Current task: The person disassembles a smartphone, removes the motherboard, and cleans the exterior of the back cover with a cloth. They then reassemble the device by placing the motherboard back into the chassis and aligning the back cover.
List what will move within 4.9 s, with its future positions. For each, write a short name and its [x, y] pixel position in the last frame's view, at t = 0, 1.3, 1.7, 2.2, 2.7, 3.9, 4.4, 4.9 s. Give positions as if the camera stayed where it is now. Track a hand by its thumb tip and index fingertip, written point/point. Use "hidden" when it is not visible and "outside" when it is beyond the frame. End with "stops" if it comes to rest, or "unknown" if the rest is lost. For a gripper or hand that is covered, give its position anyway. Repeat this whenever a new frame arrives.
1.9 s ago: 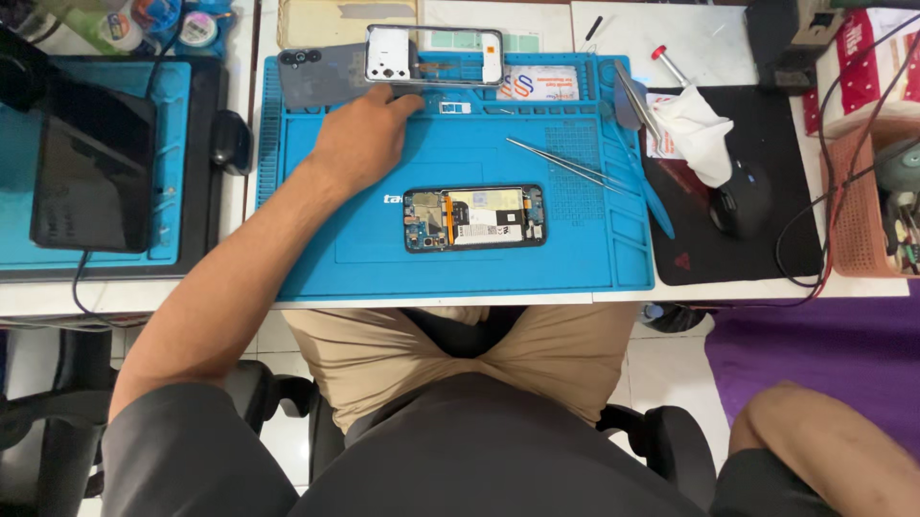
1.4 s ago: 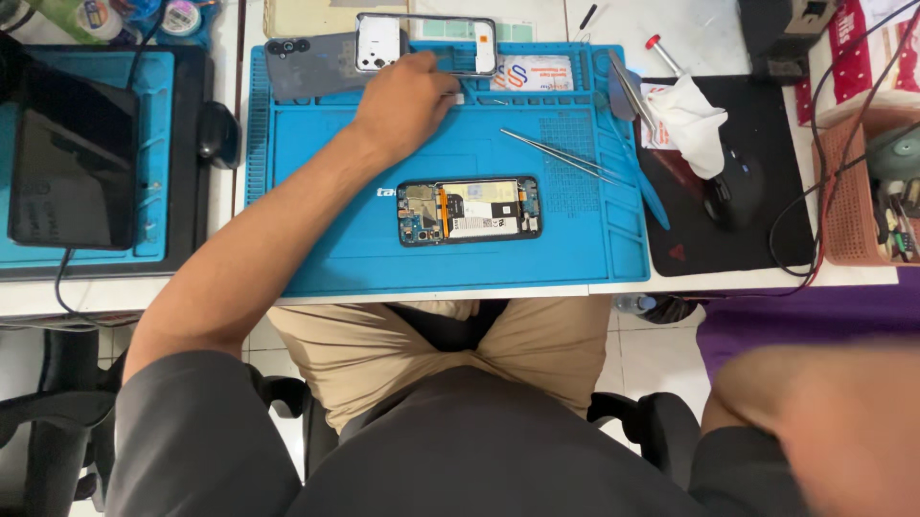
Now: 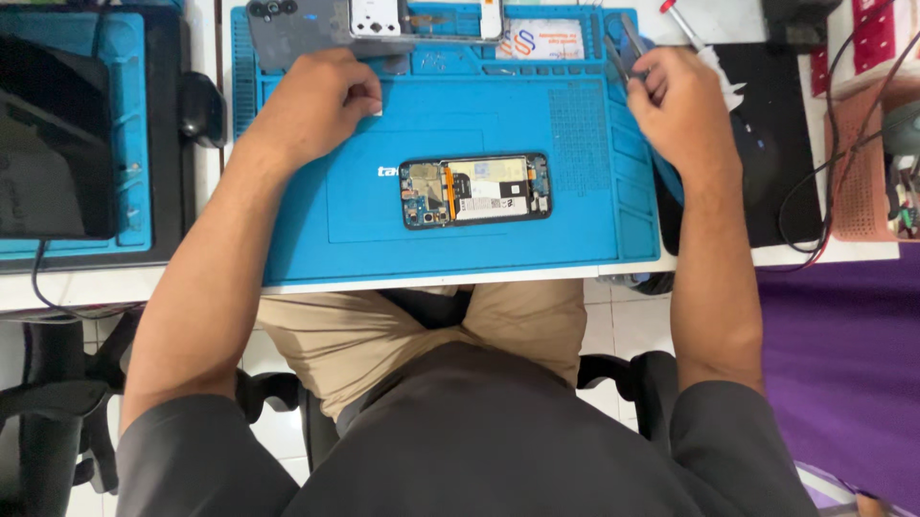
opened smartphone chassis with battery: [476, 191] [485, 69] [484, 88] [488, 92] [502, 90] [508, 88] [506, 99] [503, 88]
small SIM card tray: [375, 109] hidden hidden hidden hidden hidden [357, 90] [357, 90]
left hand: [372, 109]/[371, 100] [412, 72]/[397, 16] [405, 99]/[380, 43] [420, 95]/[400, 40] [426, 82]/[418, 26] [441, 80]/[440, 35] [452, 86]/[456, 59] [454, 100]/[458, 32]
right hand: [631, 85]/[640, 68] [588, 60]/outside [600, 73]/[592, 23] [601, 77]/[590, 43] [610, 67]/[597, 37] [606, 56]/[600, 17] [499, 159]/[465, 91] [494, 139]/[469, 87]

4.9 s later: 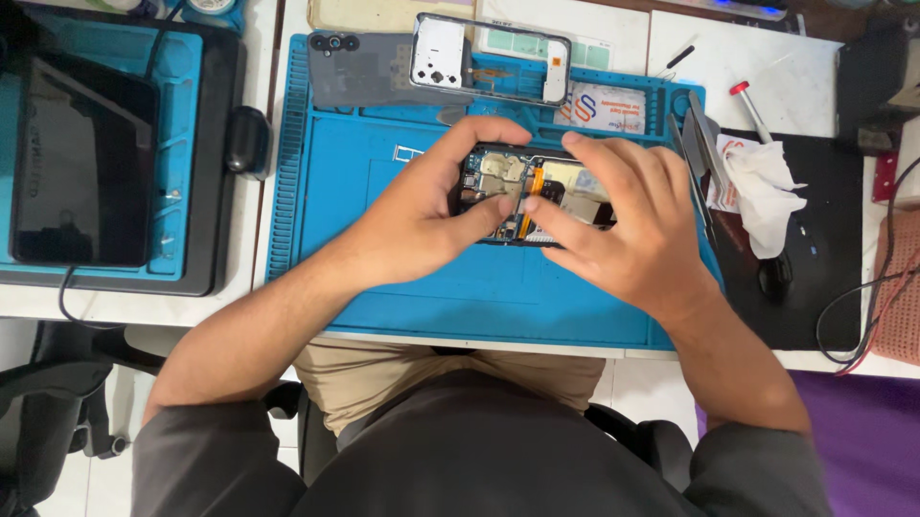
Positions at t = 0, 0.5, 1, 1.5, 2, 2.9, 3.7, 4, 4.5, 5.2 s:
opened smartphone chassis with battery: [561, 198] [549, 200] [549, 199] [543, 182] [540, 209] [507, 217] [499, 215] stops
phone midframe with white panels: [490, 60] [490, 60] [490, 60] [490, 60] [490, 60] [490, 60] [522, 117] [512, 201] [497, 200] [494, 201]
left hand: [509, 205]/[525, 141] [484, 198]/[520, 134] [482, 183]/[512, 144] [471, 168]/[492, 128] [482, 184]/[494, 156] [467, 257]/[476, 166] [381, 143]/[401, 103] [439, 204]/[455, 134] [443, 248]/[467, 155] [435, 251]/[455, 158]
right hand: [540, 235]/[528, 200] [537, 223]/[518, 211] [534, 248]/[525, 198] [608, 207]/[593, 170] [556, 255]/[593, 148] [543, 209]/[546, 122] [538, 187]/[542, 66] [533, 257]/[531, 164] [519, 246]/[495, 217] [525, 251]/[502, 224]

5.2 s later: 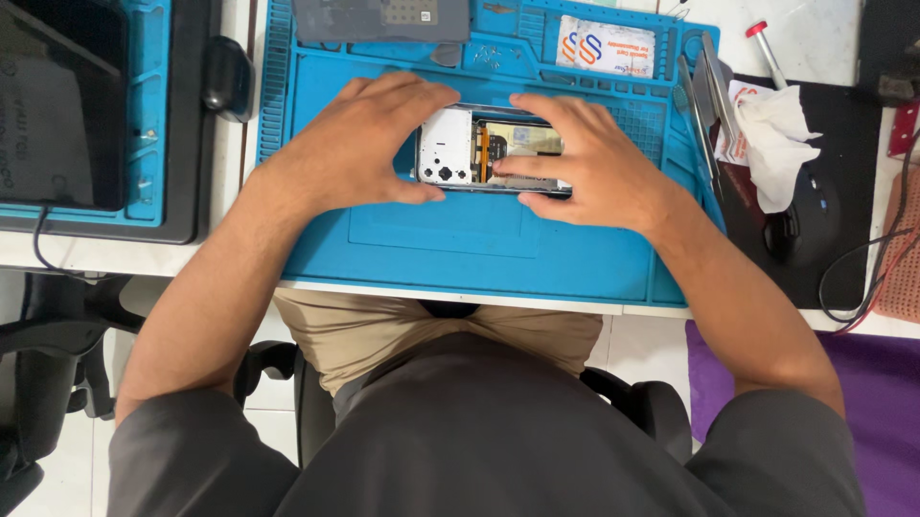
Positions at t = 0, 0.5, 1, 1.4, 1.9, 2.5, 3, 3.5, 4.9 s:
opened smartphone chassis with battery: [492, 152] [492, 152] [492, 152] [492, 152] [492, 152] [492, 152] [492, 152] [492, 152] [516, 154]
phone midframe with white panels: [493, 148] [493, 151] [497, 151] [498, 151] [495, 151] [494, 152] [493, 151] [492, 152] [513, 154]
left hand: [430, 200]/[451, 97] [434, 205]/[463, 117] [442, 204]/[474, 165] [441, 202]/[470, 171] [442, 197]/[471, 170] [441, 198]/[479, 163] [440, 197]/[471, 171] [439, 195]/[472, 171] [455, 200]/[468, 101]
right hand: [524, 201]/[501, 171] [527, 203]/[502, 171] [529, 202]/[503, 172] [530, 203]/[504, 173] [527, 200]/[501, 167] [522, 203]/[499, 171] [519, 201]/[497, 169] [518, 202]/[496, 170] [577, 204]/[575, 112]

